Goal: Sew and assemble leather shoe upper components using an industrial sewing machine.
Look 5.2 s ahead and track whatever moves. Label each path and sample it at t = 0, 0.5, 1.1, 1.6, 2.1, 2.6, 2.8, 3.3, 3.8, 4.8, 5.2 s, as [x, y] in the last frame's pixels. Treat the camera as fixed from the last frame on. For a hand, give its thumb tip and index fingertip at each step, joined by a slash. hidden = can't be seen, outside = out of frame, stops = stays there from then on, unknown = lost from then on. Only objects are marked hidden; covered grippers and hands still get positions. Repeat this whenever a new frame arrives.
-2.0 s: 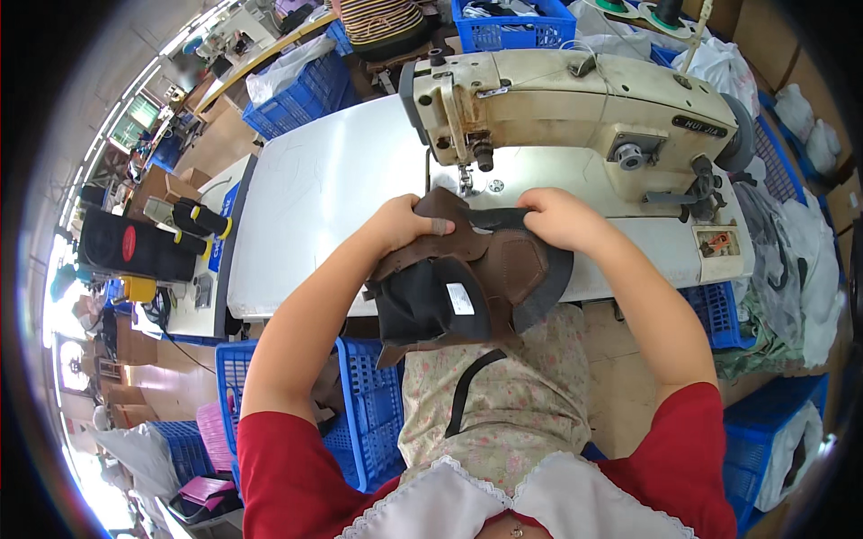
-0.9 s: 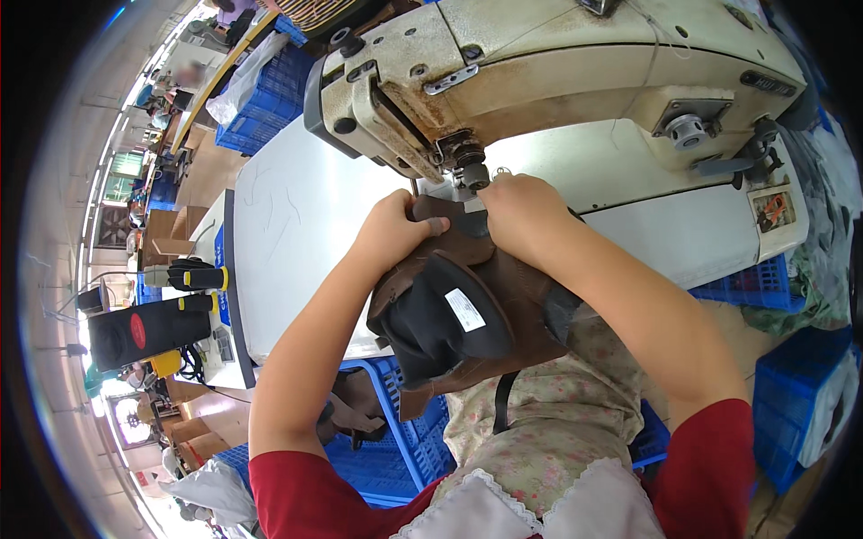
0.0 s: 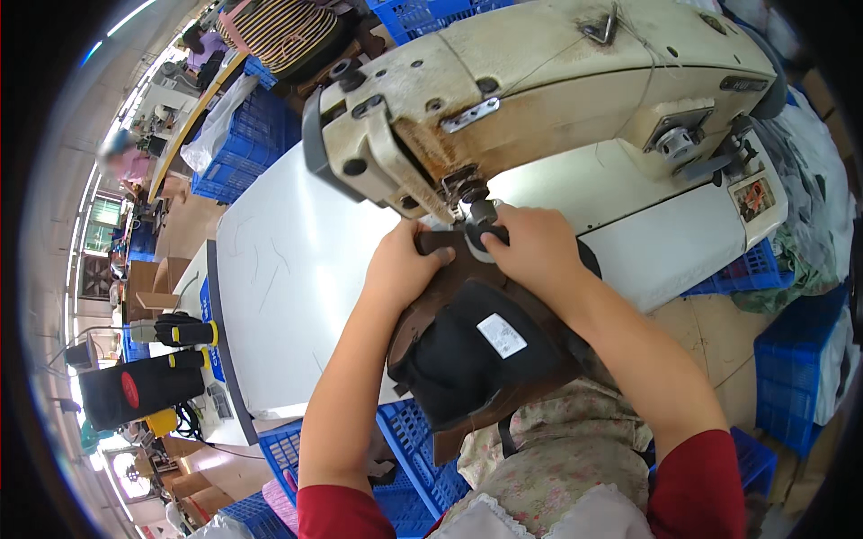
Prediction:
brown leather shoe upper with black lining: [485, 330] [488, 336] [484, 330] [491, 316] [501, 313] [501, 310] [502, 309] [502, 310] [504, 312] [493, 310] [490, 311]
left hand: [444, 251]/[423, 236] [440, 261]/[438, 245] [455, 255]/[435, 245] [450, 238]/[433, 225] [456, 229]/[437, 225] [452, 227]/[436, 221] [451, 229]/[437, 217] [453, 230]/[436, 217] [452, 231]/[438, 214] [449, 226]/[440, 209] [449, 222]/[441, 206]
right hand: [487, 238]/[500, 225] [494, 249]/[497, 244] [498, 249]/[513, 245] [501, 234]/[504, 216] [503, 225]/[500, 207] [499, 223]/[496, 203] [499, 224]/[497, 203] [498, 223]/[498, 207] [513, 228]/[519, 211] [489, 222]/[495, 216] [487, 224]/[491, 216]

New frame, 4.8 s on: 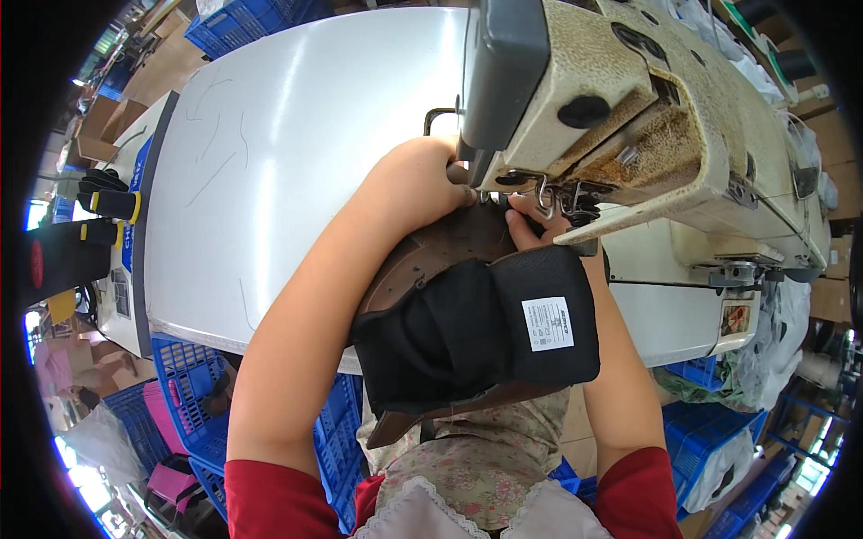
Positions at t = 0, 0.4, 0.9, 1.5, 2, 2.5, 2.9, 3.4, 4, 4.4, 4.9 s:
brown leather shoe upper with black lining: [472, 307] [465, 305] [465, 302] [472, 315] [471, 310] [467, 311] [463, 304] [459, 299] [464, 284] [461, 289] [422, 257]
left hand: [466, 194]/[462, 170] [465, 188]/[461, 165] [466, 246]/[444, 220] [472, 299]/[471, 249] [490, 297]/[469, 242] [491, 297]/[472, 251] [484, 286]/[471, 247] [476, 275]/[468, 240] [466, 275]/[456, 234] [460, 276]/[469, 236] [429, 239]/[447, 211]
right hand: [511, 213]/[519, 208] [509, 214]/[514, 206] [504, 208]/[508, 207] [500, 204]/[503, 202] [508, 208]/[507, 193] [500, 213]/[512, 205] [508, 212]/[519, 210] [515, 214]/[522, 208] [525, 211]/[524, 202] [525, 212]/[517, 204] [514, 211]/[508, 201]

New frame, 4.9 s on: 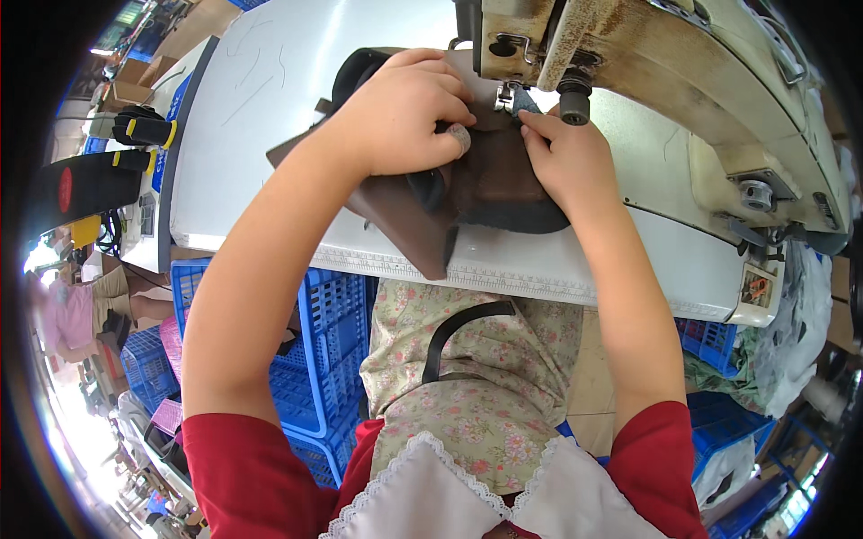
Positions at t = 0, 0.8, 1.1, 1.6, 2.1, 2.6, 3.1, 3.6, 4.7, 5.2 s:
brown leather shoe upper with black lining: [438, 162] [412, 129] [430, 128] [421, 132] [415, 139] [416, 131] [410, 123] [409, 107] [418, 78] [417, 69]
left hand: [444, 137]/[464, 118] [502, 175]/[468, 154] [531, 190]/[490, 146] [469, 210]/[485, 135] [482, 203]/[493, 157] [458, 211]/[496, 171] [455, 203]/[495, 169] [450, 187]/[485, 160] [419, 141]/[466, 129] [412, 147]/[464, 130]
right hand: [530, 129]/[526, 122] [525, 131]/[521, 116] [546, 129]/[542, 107] [533, 131]/[539, 133] [529, 131]/[526, 121] [527, 131]/[534, 135] [534, 147]/[525, 130] [536, 165]/[525, 133] [512, 166]/[508, 128] [511, 163]/[507, 129]

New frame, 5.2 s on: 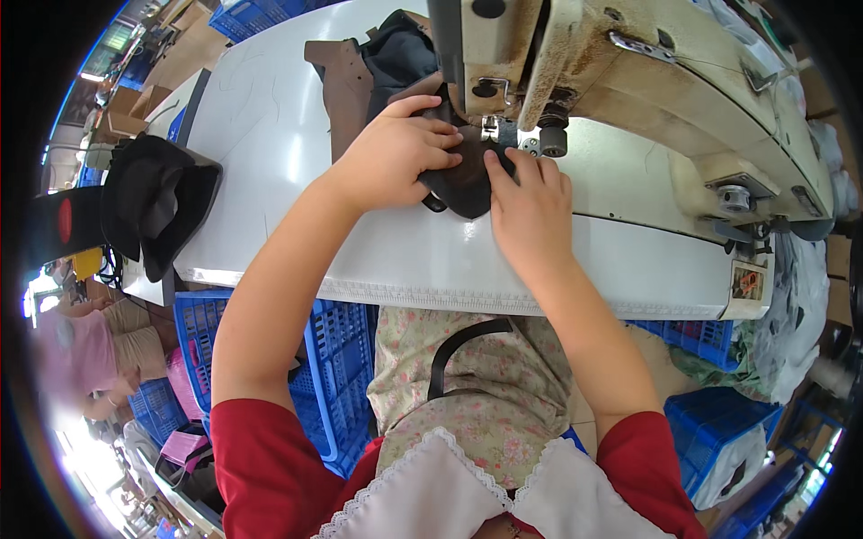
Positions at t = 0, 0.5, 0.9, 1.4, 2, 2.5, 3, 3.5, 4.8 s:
brown leather shoe upper with black lining: [405, 105] [401, 109] [402, 111] [413, 114] [414, 118] [401, 132] [386, 121] [366, 131] [313, 161]
orange-handled thread snips: [747, 283] [747, 283] [747, 283] [747, 283] [747, 283] [740, 283] [727, 292] [433, 153] [416, 178]
left hand: [405, 181]/[452, 161] [406, 183]/[451, 163] [406, 181]/[451, 162] [411, 174]/[451, 160] [411, 176]/[451, 165] [399, 176]/[438, 159] [421, 197]/[449, 163] [474, 190]/[477, 165] [347, 241]/[370, 203]
right hand: [498, 190]/[493, 157] [497, 189]/[492, 159] [496, 189]/[491, 160] [514, 203]/[507, 181] [829, 197]/[819, 198] [735, 285]/[738, 278] [738, 283]/[731, 272] [418, 140]/[535, 69] [423, 191]/[435, 175]

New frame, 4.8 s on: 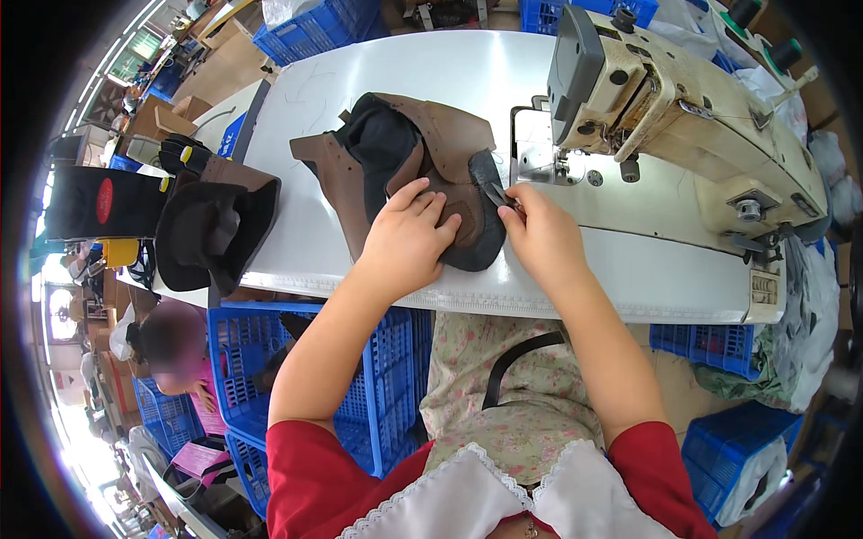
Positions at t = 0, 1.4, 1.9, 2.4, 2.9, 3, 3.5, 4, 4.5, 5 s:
brown leather shoe upper with black lining: [402, 175] [397, 157] [393, 155] [389, 157] [393, 159] [391, 159] [394, 160] [392, 162] [371, 175] [321, 175]
orange-handled thread snips: [503, 198] [503, 165] [495, 167] [507, 157] [502, 155] [502, 154] [498, 150] [529, 177] [463, 255] [775, 293]
left hand: [429, 253]/[455, 219] [391, 180]/[387, 152] [368, 179]/[367, 153] [352, 189]/[347, 159] [367, 201]/[364, 161] [368, 202]/[365, 162] [367, 201]/[366, 168] [363, 195]/[373, 169] [333, 156]/[330, 133] [244, 171]/[259, 160]
right hand: [503, 211]/[513, 198] [492, 174]/[501, 171] [485, 177]/[491, 177] [492, 167]/[503, 170] [490, 161]/[502, 167] [490, 160]/[502, 166] [488, 155]/[498, 161] [513, 187]/[521, 177] [445, 257]/[443, 236] [749, 280]/[749, 264]

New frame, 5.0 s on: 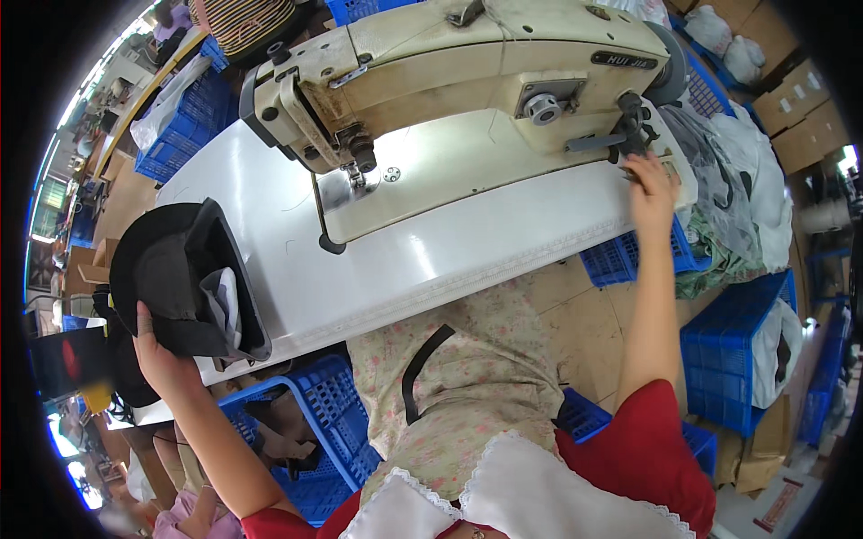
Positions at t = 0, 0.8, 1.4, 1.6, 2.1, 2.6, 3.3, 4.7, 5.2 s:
brown leather shoe upper with black lining: [189, 283] [189, 288] [190, 278] [213, 273] [280, 305] [319, 360] [330, 294] [329, 273] [307, 263]
left hand: [137, 303]/[148, 290] [149, 291]/[153, 275] [148, 280]/[154, 265] [182, 267]/[188, 248] [197, 267]/[197, 226] [302, 298]/[289, 265] [336, 218]/[324, 207] [346, 194]/[338, 176] [351, 311]/[354, 271]
right hand: [634, 179]/[626, 163] [402, 261]/[382, 233] [350, 405]/[343, 387] [305, 314]/[300, 280] [303, 281]/[295, 267] [345, 320]/[329, 308] [372, 250]/[367, 256] [397, 307]/[379, 255] [392, 299]/[376, 252]

